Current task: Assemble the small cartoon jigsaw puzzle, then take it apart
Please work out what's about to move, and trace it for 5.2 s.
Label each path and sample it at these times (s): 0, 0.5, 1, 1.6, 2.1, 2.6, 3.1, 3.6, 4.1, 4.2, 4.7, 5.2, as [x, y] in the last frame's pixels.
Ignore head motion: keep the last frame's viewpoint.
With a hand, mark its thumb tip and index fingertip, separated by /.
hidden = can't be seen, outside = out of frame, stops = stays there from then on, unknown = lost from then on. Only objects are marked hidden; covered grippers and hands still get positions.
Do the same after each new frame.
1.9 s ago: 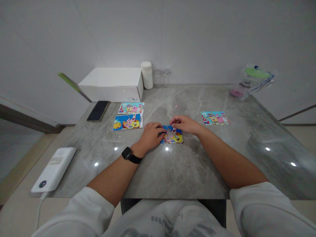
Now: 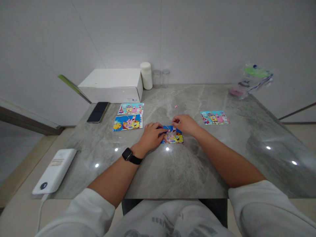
small pink and blue jigsaw piece: [173, 124] [171, 129] [170, 130] [171, 129] hidden hidden hidden hidden hidden hidden hidden hidden
small yellow and pink jigsaw piece: [194, 127] [194, 127] [194, 127] [194, 127] [194, 127] [194, 127] [194, 127] [193, 128] [187, 125] [186, 123] [180, 123] [177, 126]
left hand: [165, 135]/[168, 131] [164, 135]/[168, 131] [164, 135]/[168, 131] [164, 135]/[168, 132] [164, 135]/[167, 132] [164, 131]/[166, 129] [160, 126]/[164, 123] [160, 125]/[163, 121] [164, 130]/[168, 127] [166, 132]/[169, 130] [167, 134]/[171, 133] [171, 142]/[173, 140]
right hand: [173, 125]/[172, 125] [173, 129]/[170, 129] [171, 129]/[170, 129] [171, 129]/[170, 129] [177, 120]/[175, 120] [192, 114]/[190, 115] [198, 123]/[197, 122] [193, 129]/[193, 129] [186, 126]/[186, 125] [183, 124]/[184, 122] [180, 124]/[180, 123] [177, 128]/[177, 128]

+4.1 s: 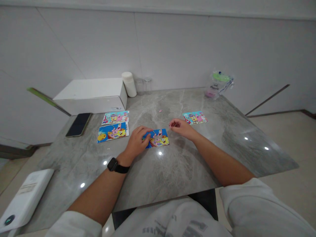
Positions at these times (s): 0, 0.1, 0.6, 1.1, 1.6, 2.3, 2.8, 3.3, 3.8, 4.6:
small yellow and pink jigsaw piece: [170, 127] [168, 126] [164, 127] [161, 130] [160, 134] stops
left hand: [150, 134]/[153, 132] [152, 136]/[155, 134] [153, 139]/[156, 136] [157, 145]/[160, 143] [158, 149]/[160, 144] [158, 149]/[161, 146] [159, 151]/[162, 147] [158, 150]/[162, 144] [144, 144]/[143, 136] [146, 144]/[145, 137]
right hand: [169, 128]/[170, 127] [167, 127]/[167, 125] [165, 127]/[165, 127] [162, 131]/[162, 131] [163, 136]/[160, 136] [162, 136]/[160, 136] [165, 132]/[162, 133] [167, 132]/[162, 134] [166, 134]/[165, 133] [177, 119]/[175, 117]

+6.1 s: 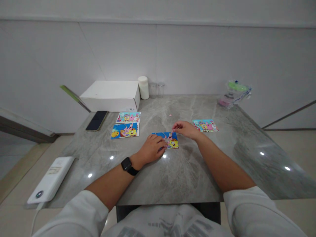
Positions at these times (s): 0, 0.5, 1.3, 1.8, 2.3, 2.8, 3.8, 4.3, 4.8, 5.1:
small pink jigsaw piece: [173, 130] [171, 133] [171, 134] [170, 137] [169, 138] [166, 139] [166, 139] [169, 138] stops
left hand: [166, 149]/[168, 146] [165, 149]/[168, 148] [166, 149]/[168, 149] [166, 150]/[169, 149] [165, 146]/[165, 145] [164, 141]/[162, 142] [164, 140]/[163, 141] [166, 148]/[167, 145] stops
right hand: [173, 131]/[173, 131] [171, 134]/[171, 133] [171, 135]/[172, 135] [171, 138]/[170, 137] [170, 138]/[170, 138] [167, 140]/[165, 140] [168, 139]/[168, 139] [170, 139]/[170, 139] stops

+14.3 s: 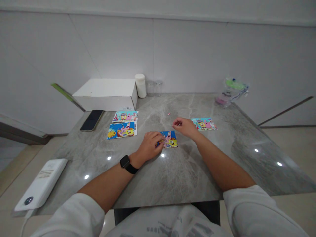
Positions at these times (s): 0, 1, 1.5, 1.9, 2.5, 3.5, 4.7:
small pink jigsaw piece: [168, 114] [173, 119] [170, 126] [169, 128] [164, 134] [164, 134] [164, 138]
left hand: [163, 142]/[165, 140] [148, 128]/[149, 126] [155, 134]/[158, 132] [158, 136]/[158, 131] [163, 138]/[164, 134] [162, 138]/[163, 134] [163, 146]/[161, 142]
right hand: [173, 127]/[173, 127] [174, 120]/[175, 120] [169, 128]/[170, 127] [169, 129]/[171, 128] [164, 135]/[165, 133] [165, 135]/[164, 133] [167, 136]/[163, 137]

